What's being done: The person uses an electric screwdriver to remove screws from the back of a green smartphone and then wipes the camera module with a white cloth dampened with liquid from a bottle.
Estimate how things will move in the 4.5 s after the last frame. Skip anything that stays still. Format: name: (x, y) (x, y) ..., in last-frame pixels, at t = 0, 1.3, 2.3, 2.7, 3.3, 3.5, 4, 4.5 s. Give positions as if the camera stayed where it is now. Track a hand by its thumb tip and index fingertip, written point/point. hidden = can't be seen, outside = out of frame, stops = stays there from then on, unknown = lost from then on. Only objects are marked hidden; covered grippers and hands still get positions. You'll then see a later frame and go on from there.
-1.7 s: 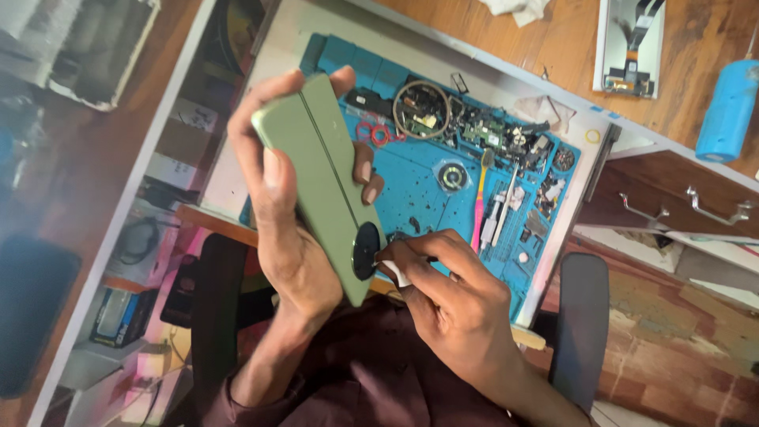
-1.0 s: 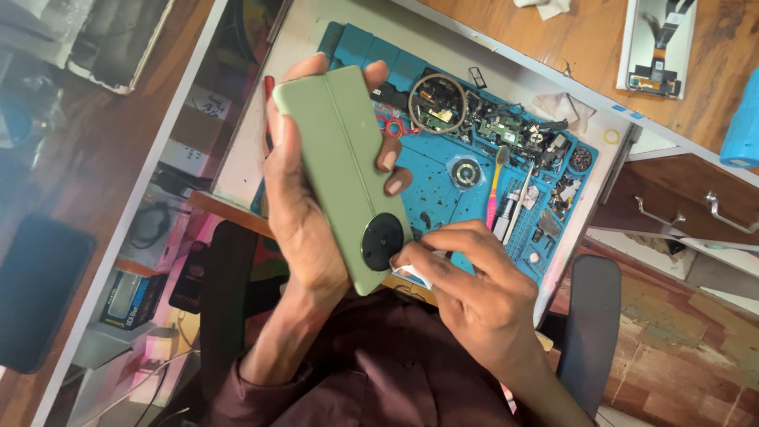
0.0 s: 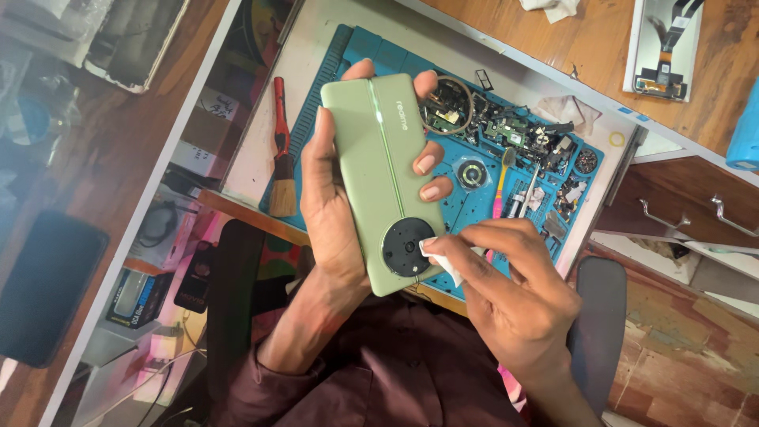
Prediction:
green smartphone: (383, 181) (412, 185) (410, 179) (342, 182) (301, 221) (325, 227) (351, 217) (378, 213)
small crumpled white wipe: (442, 262) (541, 246) (484, 272) (530, 228) (411, 140) (397, 104) (378, 94) (378, 94)
left hand: (318, 115)/(365, 72) (333, 99)/(401, 49) (333, 102)/(399, 45) (247, 118)/(312, 58) (228, 169)/(279, 126) (258, 167)/(305, 135) (309, 150)/(363, 140) (357, 163)/(395, 166)
right hand: (458, 259)/(437, 236) (523, 231)/(526, 228) (486, 273)/(469, 244) (516, 230)/(516, 209) (419, 137)/(421, 113) (417, 134)/(423, 95) (624, 169)/(614, 193) outside

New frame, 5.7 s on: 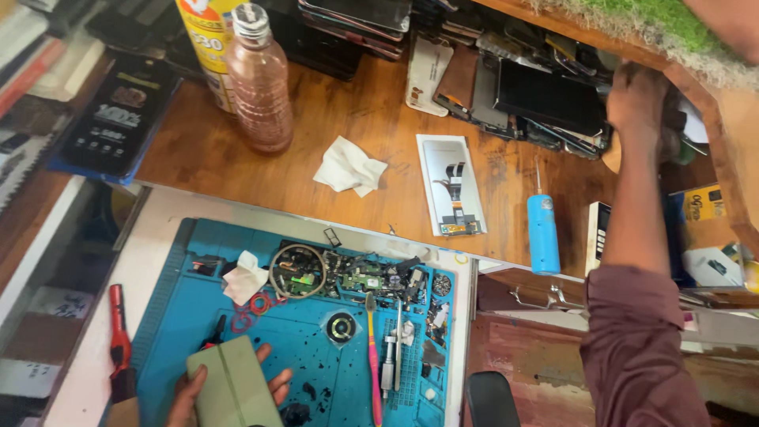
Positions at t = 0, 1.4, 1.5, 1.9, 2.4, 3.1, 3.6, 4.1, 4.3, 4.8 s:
green smartphone: (235, 389) (140, 412) (144, 414) (159, 413) (158, 400) (151, 395) (169, 398) (176, 397) (185, 396) (196, 401)
folded white wipe: hidden hidden hidden hidden hidden (659, 72) (673, 73) (677, 74) (655, 104) (583, 121)
left hand: (202, 360)/(246, 343) (104, 400)/(168, 359) (111, 405)/(171, 366) (125, 401)/(183, 372) (134, 405)/(189, 365) (117, 395)/(178, 359) (130, 390)/(190, 360) (130, 378)/(194, 353) (141, 377)/(201, 351) (143, 380)/(204, 351)
right hand: (622, 63)/(646, 50) (620, 78)/(633, 73) (633, 89)/(653, 80) (688, 82)/(702, 89) (686, 69)/(697, 69) (672, 90)/(680, 73) (719, 53)/(725, 56) (715, 85)/(718, 71) (684, 126)/(676, 109) (615, 122)/(599, 111)

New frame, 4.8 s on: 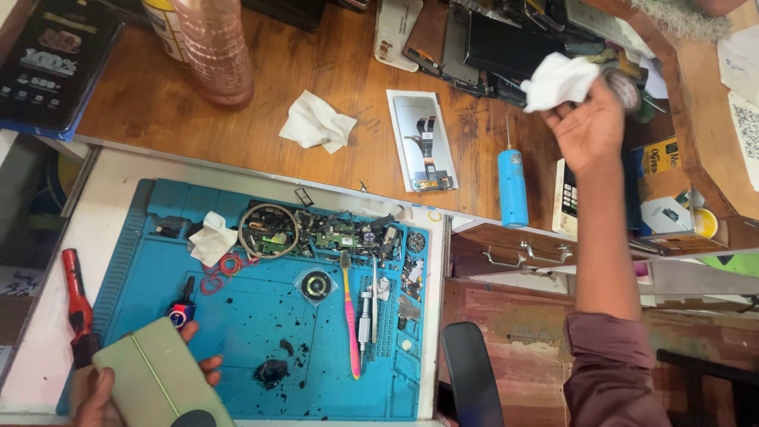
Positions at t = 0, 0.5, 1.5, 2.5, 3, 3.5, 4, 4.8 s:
green smartphone: (164, 380) (165, 382) (219, 397) (227, 384) (203, 389) (187, 399) (181, 399) (192, 407)
folded white wipe: (560, 81) (532, 121) (476, 251) (324, 380) (326, 386) (277, 420) (263, 415) (260, 425)
small white tissue scrap: hidden (495, 124) (456, 162) stops
left hand: (98, 362)/(169, 327) (106, 360)/(167, 324) (168, 360)/(225, 319) (154, 346)/(221, 300) (120, 354)/(182, 300) (105, 368)/(145, 308) (111, 369)/(140, 310) (131, 369)/(151, 309)
right hand: (590, 81)/(575, 71) (563, 101)/(561, 98) (502, 209)/(481, 214) (365, 367)/(329, 365) (343, 380)/(318, 367) outside/(272, 422) outside/(265, 416) outside/(254, 426)

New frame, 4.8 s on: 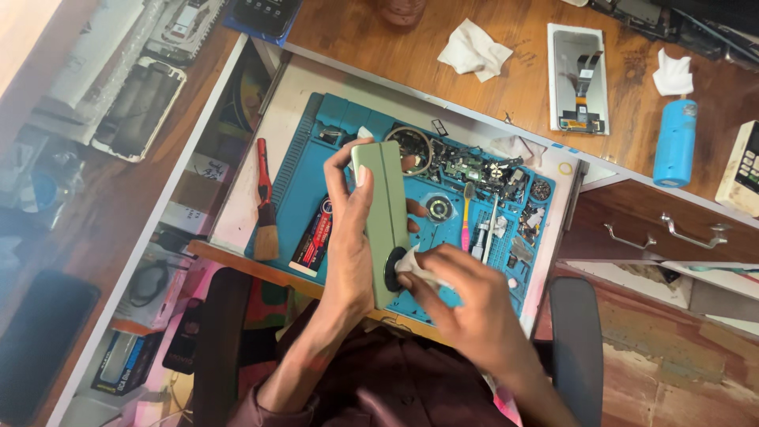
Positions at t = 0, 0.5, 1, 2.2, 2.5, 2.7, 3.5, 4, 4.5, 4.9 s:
green smartphone: (383, 222) (378, 225) (380, 233) (368, 189) (369, 193) (371, 194) (376, 200) (368, 179) (373, 169) (442, 213)
folded white wipe: (417, 266) (409, 264) (423, 267) (430, 251) (416, 257) (435, 257) (430, 250) (418, 255) (412, 249) (421, 246)
left hand: (359, 170)/(366, 146) (357, 174)/(363, 150) (353, 175)/(367, 159) (324, 143)/(344, 109) (336, 152)/(344, 112) (338, 151)/(343, 112) (354, 155)/(354, 122) (374, 193)/(350, 143) (386, 177)/(359, 124) (475, 252)/(482, 201)
right hand: (411, 284)/(414, 264) (407, 285)/(409, 265) (424, 271)/(417, 262) (428, 258)/(431, 233) (413, 268)/(415, 246) (415, 257)/(418, 239) (427, 276)/(405, 247) (404, 244)/(401, 231) (397, 248)/(398, 228) (413, 259)/(412, 244)

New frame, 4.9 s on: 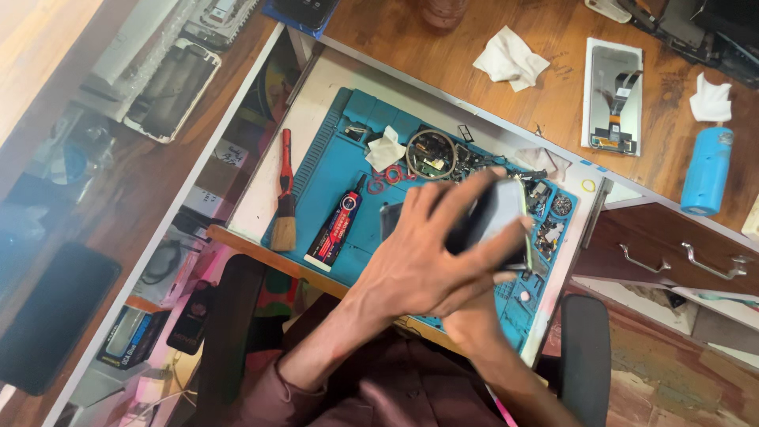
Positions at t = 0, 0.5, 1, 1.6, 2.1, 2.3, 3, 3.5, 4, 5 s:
green smartphone: (474, 225) (398, 201) (394, 189) (396, 191) (398, 195) (400, 196) (395, 207) (403, 209) (388, 204) (382, 194)
folded white wipe: (443, 255) (456, 253) (469, 251) (419, 250) (413, 251) (416, 243) (478, 244) (472, 273) (436, 272) (433, 278)
left hand: (505, 269)/(521, 218) (394, 163)/(381, 129) (345, 148)/(369, 117) (362, 152)/(371, 117) (371, 151)/(379, 120) (378, 151)/(384, 123) (351, 158)/(376, 134) (347, 153)/(393, 130) (345, 162)/(366, 131) (352, 177)/(350, 132)
right hand: (429, 265)/(429, 249) (422, 259)/(422, 243) (463, 248)/(460, 230) (430, 272)/(431, 247) (425, 273)/(427, 247) (428, 273)/(427, 249) (482, 234)/(465, 219) (448, 270)/(455, 250) (425, 269)/(429, 248) (418, 271)/(421, 251)

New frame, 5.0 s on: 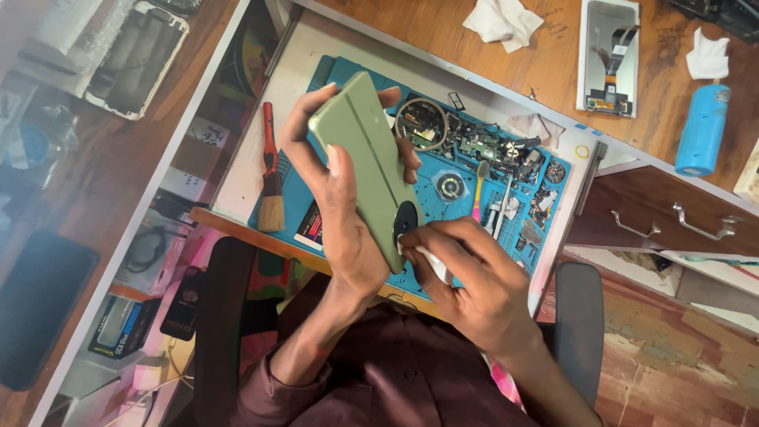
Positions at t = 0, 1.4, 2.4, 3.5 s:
green smartphone: (369, 170) (362, 177) (406, 183) (408, 201)
folded white wipe: (427, 257) (462, 244) (521, 268) (440, 253)
left hand: (333, 151)/(330, 101) (287, 135)/(323, 94) (316, 121)/(375, 83) (360, 129)/(391, 116)
right hand: (412, 251)/(414, 230) (450, 245)/(450, 227) (499, 258)/(514, 245) (451, 268)/(448, 248)

